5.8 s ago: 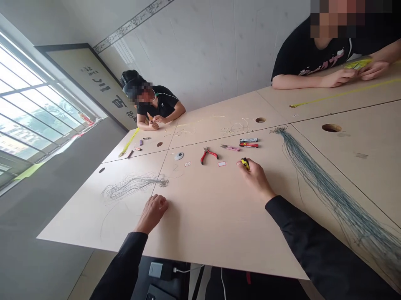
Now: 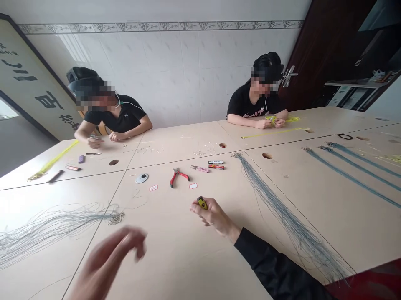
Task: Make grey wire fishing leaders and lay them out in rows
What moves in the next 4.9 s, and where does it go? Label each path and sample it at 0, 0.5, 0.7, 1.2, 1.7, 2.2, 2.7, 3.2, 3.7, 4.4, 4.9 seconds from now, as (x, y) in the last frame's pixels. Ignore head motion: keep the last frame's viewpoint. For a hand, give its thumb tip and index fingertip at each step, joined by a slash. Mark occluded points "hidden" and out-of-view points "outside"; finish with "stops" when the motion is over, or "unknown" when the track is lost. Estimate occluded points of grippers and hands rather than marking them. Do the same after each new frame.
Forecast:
yellow and black lighter: (202, 203) (212, 189) (211, 190) (213, 189) (212, 190) (212, 191) (212, 192) (211, 192) (211, 194) (205, 198) (209, 194)
grey wire leader with clip: (128, 247) (120, 245) (119, 246) (119, 245) (124, 243) (125, 243) (132, 238) (123, 243) (125, 245) (122, 246) (121, 243)
left hand: (132, 236)/(137, 229) (198, 193)/(201, 187) (199, 193)/(203, 193) (200, 195)/(203, 196) (200, 194)/(202, 197) (199, 194)/(201, 197) (201, 194)/(203, 189) (202, 194)/(201, 198) stops
right hand: (191, 206)/(195, 211) (204, 190)/(208, 196) (203, 190)/(208, 197) (204, 190)/(210, 196) (203, 192)/(203, 194) (204, 192)/(203, 194) (205, 193)/(206, 198) (204, 193)/(208, 199) (203, 195)/(204, 199) (204, 189)/(211, 205) (208, 188)/(209, 201)

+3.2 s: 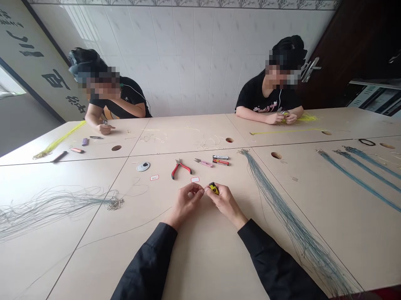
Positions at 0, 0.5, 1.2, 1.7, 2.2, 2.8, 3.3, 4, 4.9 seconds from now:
yellow and black lighter: (214, 188) (213, 191) (207, 195) (211, 190) (206, 194) (207, 191) (209, 192) (212, 194) hidden
grey wire leader with clip: (119, 232) (120, 234) (117, 235) (117, 232) (119, 234) (120, 231) (122, 233) (128, 227) hidden
left hand: (203, 190)/(202, 194) (203, 189)/(203, 194) (202, 190)/(201, 194) (202, 191)/(200, 195) (200, 194)/(198, 195) (203, 191)/(201, 195) (200, 193)/(197, 195) (189, 181)/(187, 185) (179, 177)/(180, 178)
right hand: (206, 189)/(209, 195) (205, 191)/(206, 195) (206, 185)/(212, 202) (210, 184)/(210, 197) (209, 185)/(207, 199) (207, 185)/(213, 201) (206, 186)/(204, 196) (206, 199)/(211, 205) unknown

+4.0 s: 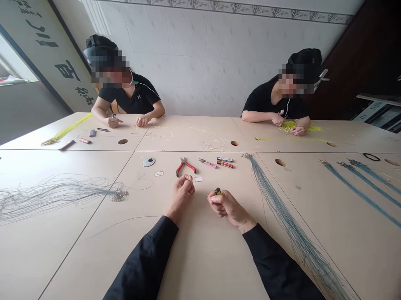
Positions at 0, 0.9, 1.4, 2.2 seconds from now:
yellow and black lighter: (217, 193) hidden hidden (385, 168)
left hand: (194, 178)/(192, 182) (185, 174)/(186, 174) (189, 177)/(190, 173) (188, 176)/(189, 173)

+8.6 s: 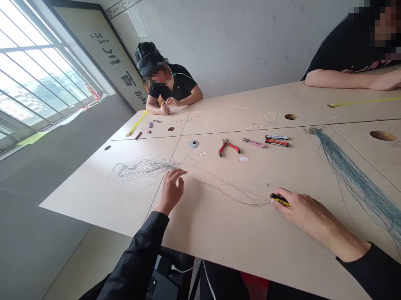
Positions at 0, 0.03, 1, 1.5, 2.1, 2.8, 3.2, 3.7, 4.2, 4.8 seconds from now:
yellow and black lighter: (280, 200) (281, 200) (291, 200) (275, 176) (286, 166) (282, 167) (281, 167) (283, 165) (280, 169) (275, 172)
small bunch of grey wire leaders: (235, 192) (236, 192) (240, 184) (266, 189) stops
grey wire leader with clip: hidden hidden hidden (232, 177) (223, 170) stops
left hand: (182, 179)/(189, 173) (178, 178)/(184, 171) (169, 156)/(168, 148) (222, 185)/(230, 180) (270, 161)/(273, 165) (269, 161)/(268, 166) (268, 161)/(266, 167) (269, 165)/(267, 170) (267, 165)/(265, 169) (270, 169)/(270, 172)
right hand: (276, 202)/(273, 199) (277, 202)/(274, 199) (284, 202)/(287, 202) (276, 181)/(272, 178) (274, 161)/(272, 165) (271, 165)/(268, 167) (270, 165)/(267, 169) (272, 164)/(271, 167) (282, 157)/(277, 173) (276, 163)/(283, 180)

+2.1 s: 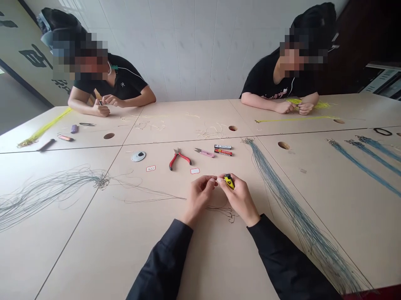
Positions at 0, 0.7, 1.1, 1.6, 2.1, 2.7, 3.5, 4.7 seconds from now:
yellow and black lighter: (229, 182) (226, 183) (225, 183) (227, 181) (225, 185) (221, 188) (229, 179) (229, 181)
left hand: (216, 178)/(219, 180) (215, 179)/(215, 182) (214, 178)/(213, 183) (215, 182)/(214, 186) (214, 182)/(212, 186) (216, 186)/(217, 189) (205, 181)/(203, 185) (212, 183)/(211, 186)
right hand: (219, 178)/(218, 181) (217, 182)/(215, 183) (216, 183)/(215, 185) (218, 181)/(217, 183) (225, 174)/(222, 189) (221, 179)/(228, 195) (230, 171)/(226, 173) (217, 182)/(215, 179)

